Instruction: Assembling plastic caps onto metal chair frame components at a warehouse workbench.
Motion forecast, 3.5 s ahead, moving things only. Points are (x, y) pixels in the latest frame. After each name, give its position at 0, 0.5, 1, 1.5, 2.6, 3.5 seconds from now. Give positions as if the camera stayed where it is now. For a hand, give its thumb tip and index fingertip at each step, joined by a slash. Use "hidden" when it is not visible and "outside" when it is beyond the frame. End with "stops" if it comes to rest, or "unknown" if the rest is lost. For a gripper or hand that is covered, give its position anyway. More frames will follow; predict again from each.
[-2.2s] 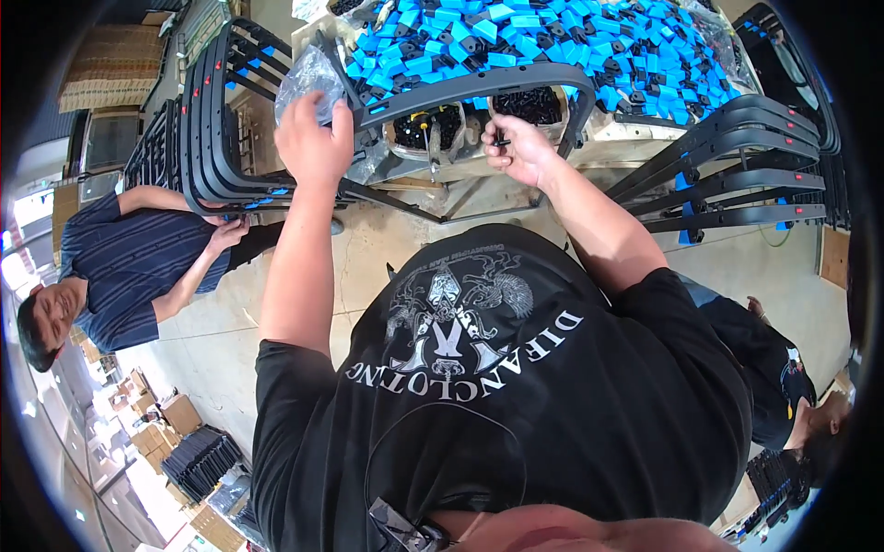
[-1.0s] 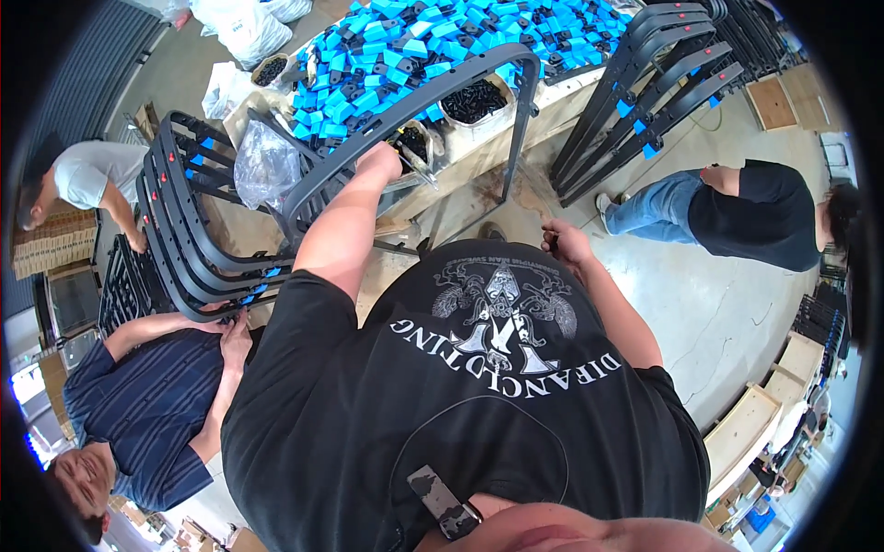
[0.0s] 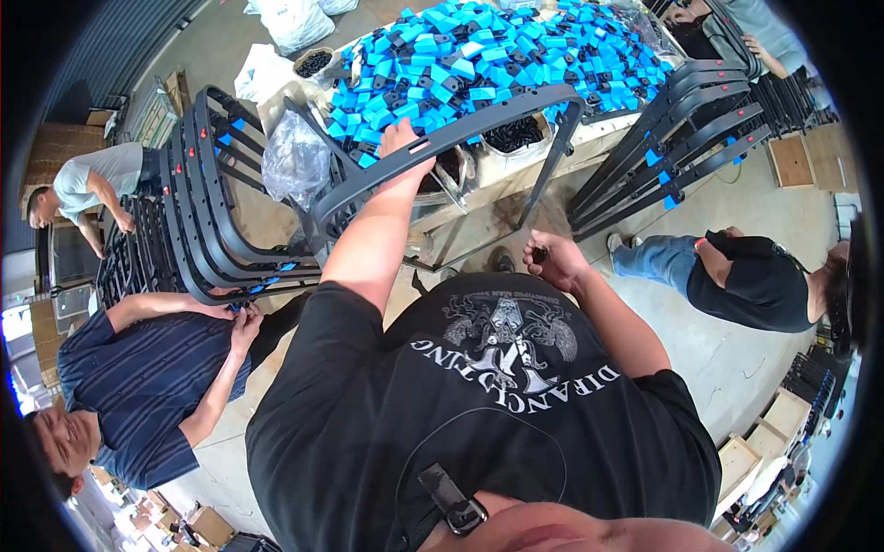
handful of small black bolts: (539, 254) (561, 270) (544, 234) (565, 207) (555, 198) (580, 189)
left hand: (429, 137)/(410, 126) (425, 138)/(409, 132) (517, 205)/(522, 190) (531, 191)/(532, 195) (558, 200)/(546, 198) (550, 199)/(547, 201)
right hand: (534, 232)/(533, 244) (562, 251)/(554, 253) (540, 199)/(531, 221) (556, 192)/(548, 205) (557, 177)/(543, 187) (576, 168)/(573, 179)

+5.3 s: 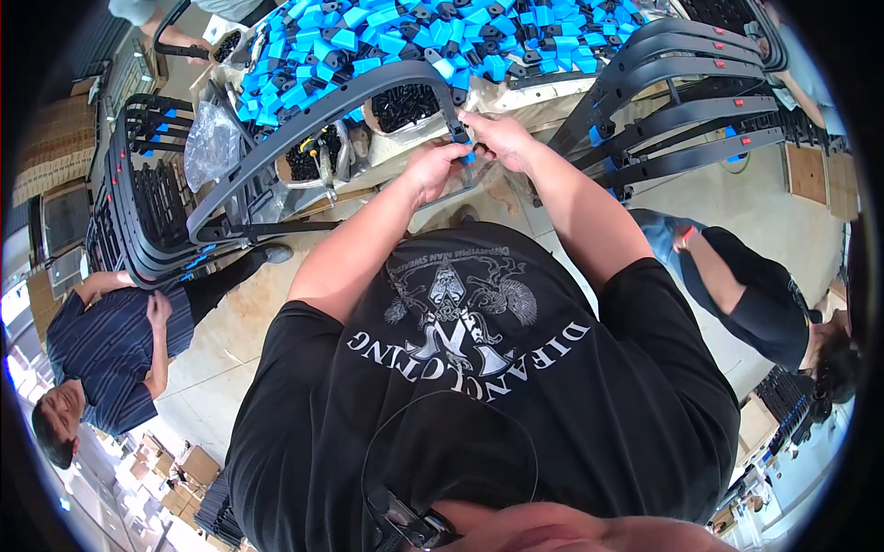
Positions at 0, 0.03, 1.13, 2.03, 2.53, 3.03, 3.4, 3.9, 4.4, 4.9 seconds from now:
left hand: (467, 145)/(470, 141) (467, 146)/(470, 142) (458, 158)/(455, 145) (445, 130)/(449, 144) (450, 138)/(445, 134) (442, 122)/(445, 129) (450, 134)/(444, 138) (342, 78)/(312, 74) (334, 76)/(310, 81) (359, 139)/(361, 134)
right hand: (461, 114)/(464, 133) (461, 113)/(465, 134) (469, 145)/(462, 153) (463, 132)/(472, 131) (462, 131)/(471, 131) (463, 131)/(471, 131) (463, 129)/(471, 129) (487, 158)/(492, 158) (514, 199)/(516, 202) (444, 176)/(443, 188)

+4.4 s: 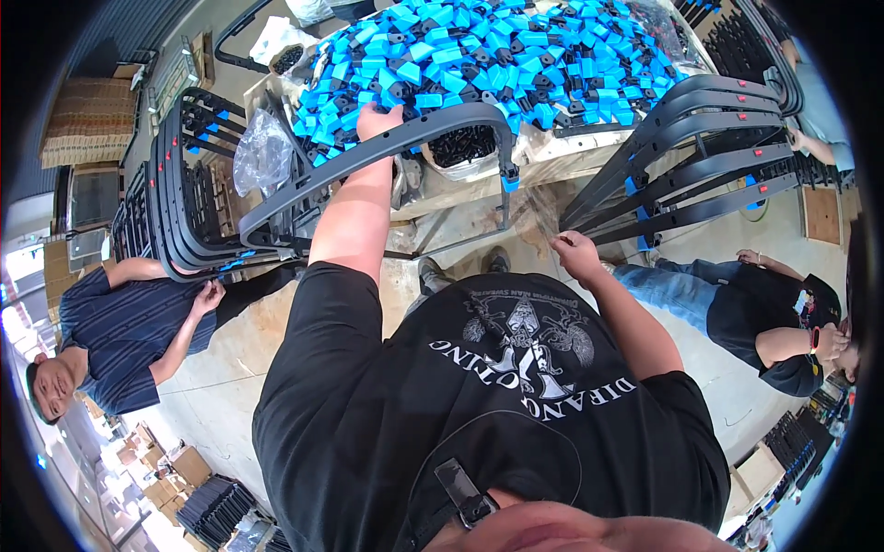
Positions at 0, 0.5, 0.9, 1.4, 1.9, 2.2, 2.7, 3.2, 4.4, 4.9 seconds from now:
blue and black plastic cap: hidden (441, 193) (453, 220) (352, 262) (320, 257) (321, 252) (319, 253) (302, 253) (314, 251) (317, 247)
handful of small black bolts: hidden hidden (436, 238) (345, 283) hidden hidden hidden (313, 270) hidden hidden
left hand: (397, 106)/(373, 107) (423, 169)/(426, 165) (416, 232)/(408, 218) (325, 289)/(324, 282) (295, 252)/(301, 255) (298, 247)/(303, 251) (308, 253)/(310, 246) (313, 278)/(310, 266) (306, 248)/(307, 254) (306, 249)/(307, 255)
right hand: (553, 243)/(554, 246) (497, 214)/(494, 226) (447, 198)/(422, 227) (347, 248)/(346, 261) (313, 271)/(332, 256) (316, 267)/(331, 248) (319, 264)/(327, 254) (318, 242)/(312, 254) (315, 240)/(323, 245) (321, 236)/(330, 245)

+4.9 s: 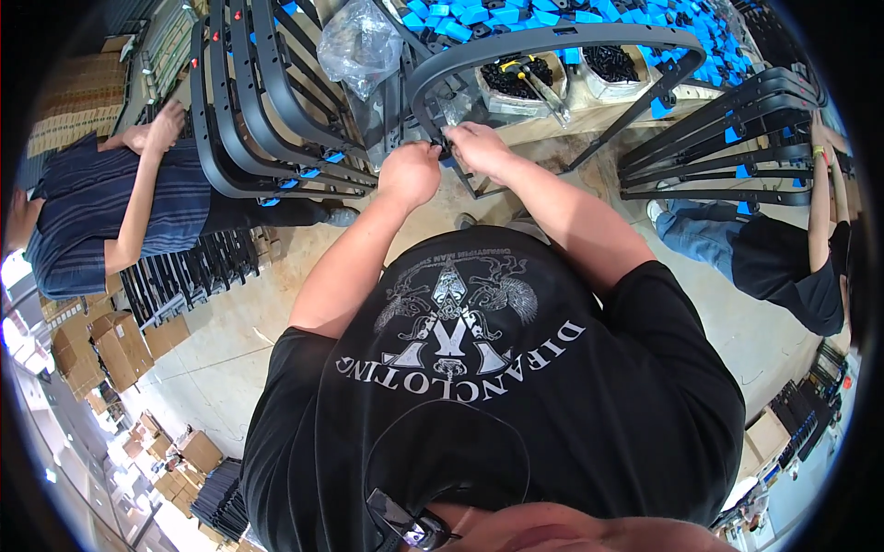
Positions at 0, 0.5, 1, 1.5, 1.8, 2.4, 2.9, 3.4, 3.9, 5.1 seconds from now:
yellow and black T-handle hex key: (515, 66) (515, 66) (515, 66) (515, 66) (519, 72) (431, 168) (408, 161) stops
metal ratchet wrench: (544, 92) (544, 92) (544, 92) (545, 94) (545, 95) (514, 159) (488, 156) (494, 169) (484, 155) (463, 170)
left hand: (436, 150)/(427, 161) (436, 149)/(427, 162) (435, 149)/(426, 160) (436, 148)/(428, 159) (435, 152)/(426, 165) (431, 179)/(426, 168) (412, 153)/(407, 153) (408, 149)/(403, 152) (414, 146)/(410, 143) (426, 146)/(417, 152)
right hand: (448, 139)/(451, 153) (449, 132)/(449, 147) (445, 129)/(448, 139) (542, 90)/(549, 72) (547, 113)/(558, 96) (514, 179)/(508, 169) (485, 168)/(480, 168) (488, 181)/(490, 174) (478, 167)/(486, 152) (450, 177)/(457, 181)

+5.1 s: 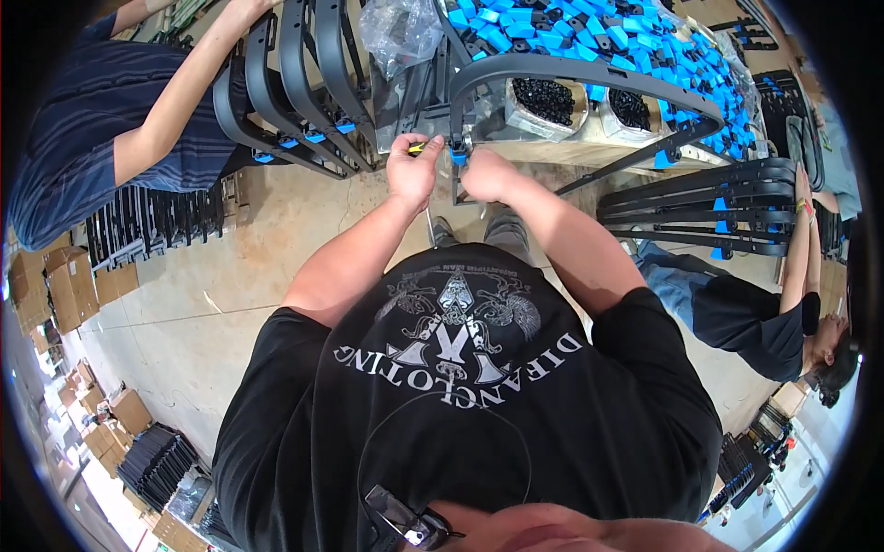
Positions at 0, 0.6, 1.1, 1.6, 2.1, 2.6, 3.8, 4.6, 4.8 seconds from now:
yellow and black T-handle hex key: (418, 149) (418, 150) (420, 147) (416, 150) (421, 145) (416, 152) (416, 149) (591, 160) (629, 152)
metal ratchet wrench: (472, 172) (473, 192) (472, 191) (478, 195) (468, 163) (475, 201) (508, 165) (589, 189) (619, 160)
left hand: (441, 140)/(430, 144) (439, 139)/(426, 141) (439, 140)/(425, 141) (436, 141)/(424, 144) (439, 138)/(428, 140) (434, 141)/(423, 144) (441, 149)/(436, 159) (585, 177)/(581, 171) (625, 170)/(611, 156)
right hand: (457, 176)/(462, 182) (466, 166)/(471, 163) (463, 172)/(463, 175) (460, 178)/(463, 185) (464, 179)/(471, 181) (457, 184)/(460, 193) (501, 176)/(499, 174) (593, 166)/(573, 165) (628, 149)/(604, 153)

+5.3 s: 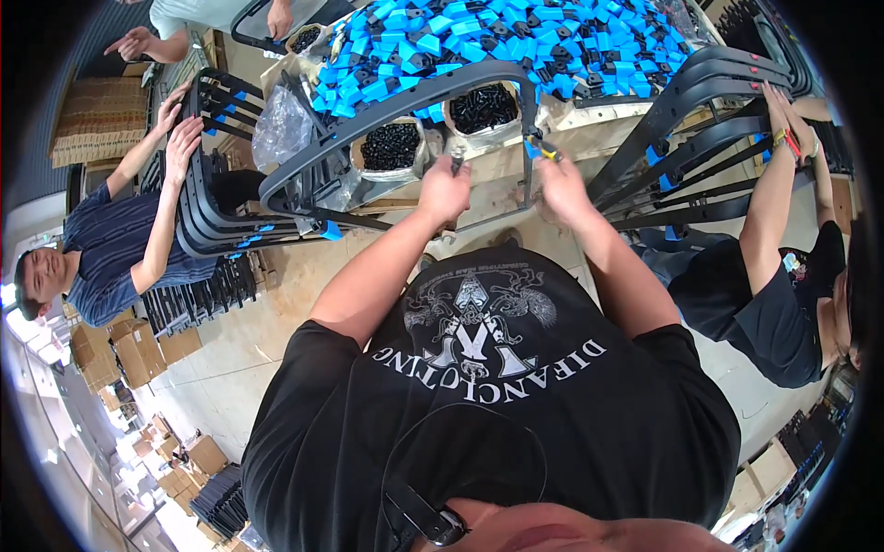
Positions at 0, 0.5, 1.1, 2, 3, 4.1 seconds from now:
yellow and black T-handle hex key: (550, 155) (564, 128) (553, 131) (558, 130) (564, 126) (565, 126)
metal ratchet wrench: (456, 166) (515, 181) (534, 186) (545, 193) (542, 194) (538, 187)
left hand: (470, 163)/(466, 169) (531, 157)/(522, 145) (540, 164)/(534, 164) (540, 169)/(537, 174) (547, 174)/(543, 178) (546, 175)/(523, 166)
right hand: (538, 154)/(538, 149) (565, 120)/(561, 128) (568, 114)/(561, 132) (565, 118)/(558, 137) (548, 123)/(558, 145) (569, 164)/(581, 171)

